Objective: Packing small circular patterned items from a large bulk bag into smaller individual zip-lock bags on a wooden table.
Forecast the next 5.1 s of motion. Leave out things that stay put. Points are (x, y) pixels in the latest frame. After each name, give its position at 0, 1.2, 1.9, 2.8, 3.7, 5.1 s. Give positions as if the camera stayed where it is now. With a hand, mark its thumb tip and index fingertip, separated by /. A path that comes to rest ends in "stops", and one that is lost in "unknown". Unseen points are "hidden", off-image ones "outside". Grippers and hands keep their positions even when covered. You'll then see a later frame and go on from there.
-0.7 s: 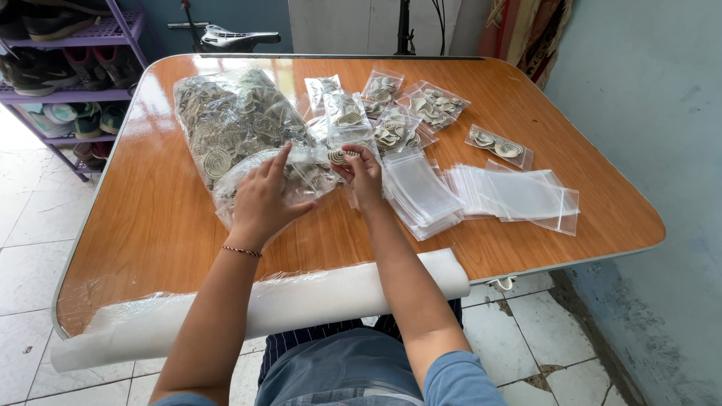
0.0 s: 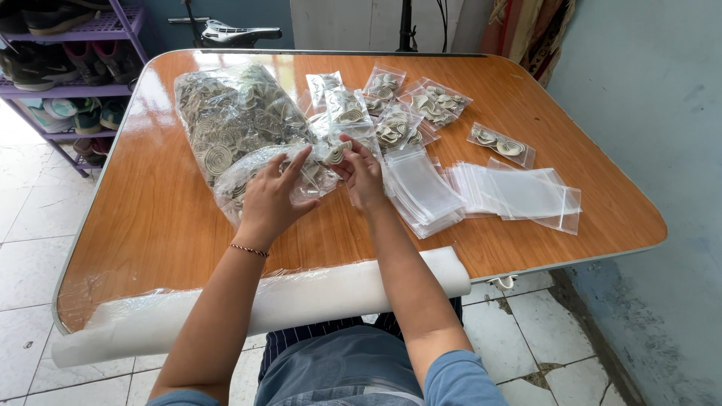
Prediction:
small clear zip-lock bag: (307, 180) (281, 196) (264, 210) (266, 211) (282, 209) (275, 196)
beige spiral-patterned disc: (334, 155) hidden (263, 224) (262, 225) hidden (234, 222)
beige spiral-patterned disc: hidden hidden hidden hidden (331, 173) (313, 175)
left hand: (319, 205)/(308, 147) (316, 211)/(307, 153) (290, 173)/(251, 127) (291, 173)/(247, 127) (312, 193)/(279, 137) (310, 211)/(301, 150)
right hand: (346, 151)/(342, 136) (315, 173)/(313, 170) (298, 196)/(296, 176) (298, 195)/(303, 183) (316, 173)/(326, 165) (320, 168)/(314, 164)

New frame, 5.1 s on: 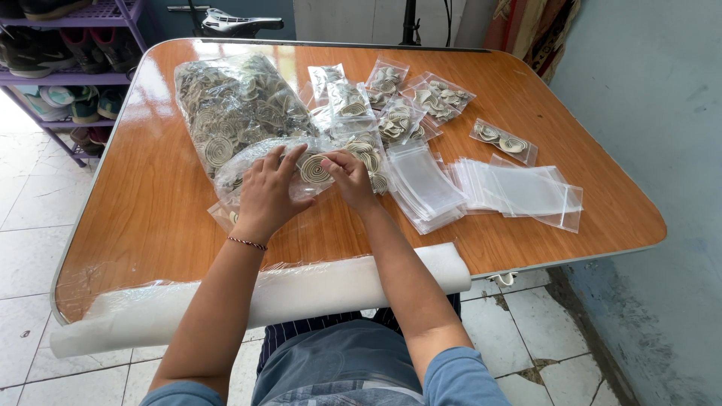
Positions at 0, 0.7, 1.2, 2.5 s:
small clear zip-lock bag: (276, 189) (289, 194) (281, 168) (304, 154)
beige spiral-patterned disc: (235, 215) hidden hidden (315, 188)
beige spiral-patterned disc: (315, 169) (298, 178) (284, 185) (309, 162)
left hand: (311, 205)/(304, 143) (315, 192)/(294, 135) (298, 155)/(224, 118) (309, 317)/(351, 245)
right hand: (322, 161)/(316, 158) (332, 153)/(315, 156) (297, 185)/(290, 185) (330, 157)/(327, 161)

